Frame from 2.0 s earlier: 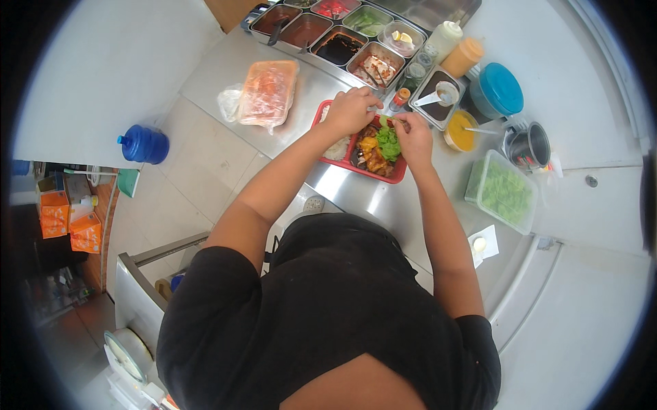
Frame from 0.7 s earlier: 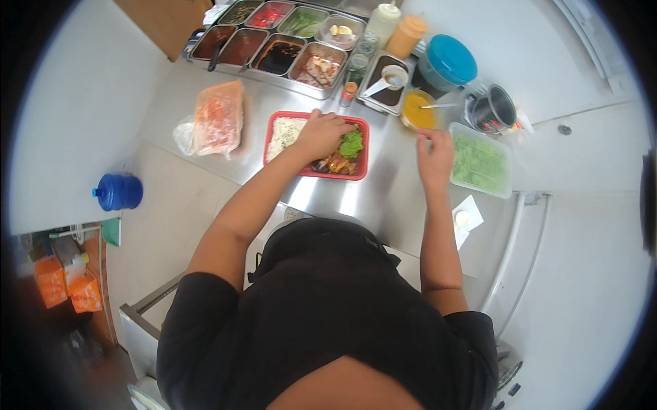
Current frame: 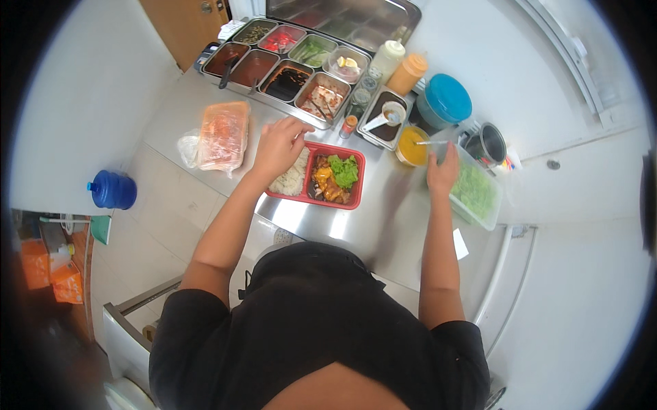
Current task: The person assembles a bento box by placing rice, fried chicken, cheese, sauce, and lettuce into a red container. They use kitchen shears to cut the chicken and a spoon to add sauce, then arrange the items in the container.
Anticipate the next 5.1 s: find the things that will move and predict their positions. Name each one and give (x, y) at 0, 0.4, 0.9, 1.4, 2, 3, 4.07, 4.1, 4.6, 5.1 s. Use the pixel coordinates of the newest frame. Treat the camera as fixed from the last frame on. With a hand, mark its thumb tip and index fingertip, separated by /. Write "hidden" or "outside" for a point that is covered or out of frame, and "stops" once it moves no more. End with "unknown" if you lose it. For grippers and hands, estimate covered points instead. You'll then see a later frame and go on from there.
glass shaker of dark seasoning: (371, 81) (369, 82) (386, 69) (389, 221) (387, 212) (326, 210) (337, 200) (337, 203) (336, 210) (342, 190)
left hand: (300, 138)/(308, 133) (227, 199)/(231, 190) (251, 202)/(252, 193) (275, 151)/(279, 144) (294, 178)/(286, 161) stops
right hand: (429, 151)/(442, 139) (365, 83)/(379, 80) (390, 67)/(406, 59) (398, 228)/(402, 206) (382, 223)/(390, 197) (329, 217)/(333, 196) (336, 213)/(341, 191) (337, 213)/(342, 191) (336, 217)/(341, 195) (346, 202)/(347, 172)

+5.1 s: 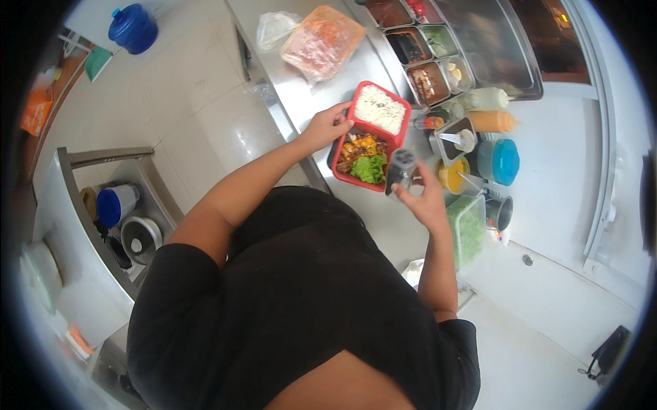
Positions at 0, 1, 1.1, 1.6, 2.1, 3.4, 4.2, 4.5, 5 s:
glass shaker of dark seasoning: (400, 172) (469, 108) (467, 109) (453, 106) stops
orange sauce squeeze bottle: (491, 122) (491, 122) (491, 122) (491, 122) (485, 121) (515, 122) (460, 226) (445, 212) (430, 195)
left hand: (351, 123)/(352, 104) (346, 124)/(346, 103) (346, 124)/(346, 103) (346, 125)/(346, 105) (345, 125)/(343, 105) (341, 101)/(343, 64) (447, 240)/(480, 201) (391, 182)/(411, 160) (330, 162)/(325, 169)
right hand: (397, 185)/(412, 160) (468, 100)/(480, 108) (465, 102)/(476, 114) (464, 103)/(476, 111) (496, 112)/(505, 122) (528, 116)/(543, 125) (447, 218)/(428, 197) (465, 231)/(455, 204) (435, 206)/(443, 192)

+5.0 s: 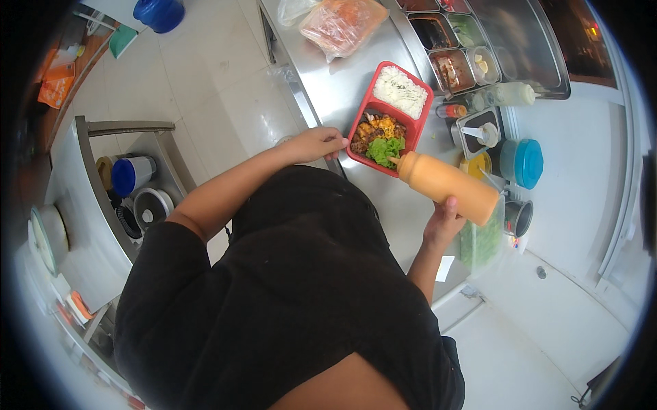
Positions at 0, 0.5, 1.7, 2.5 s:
orange sauce squeeze bottle: (448, 187) (441, 174) (470, 171) (472, 171)
right hand: (451, 198)/(462, 185) (439, 180)/(460, 169) (472, 177)/(486, 172) (484, 176)/(491, 168)

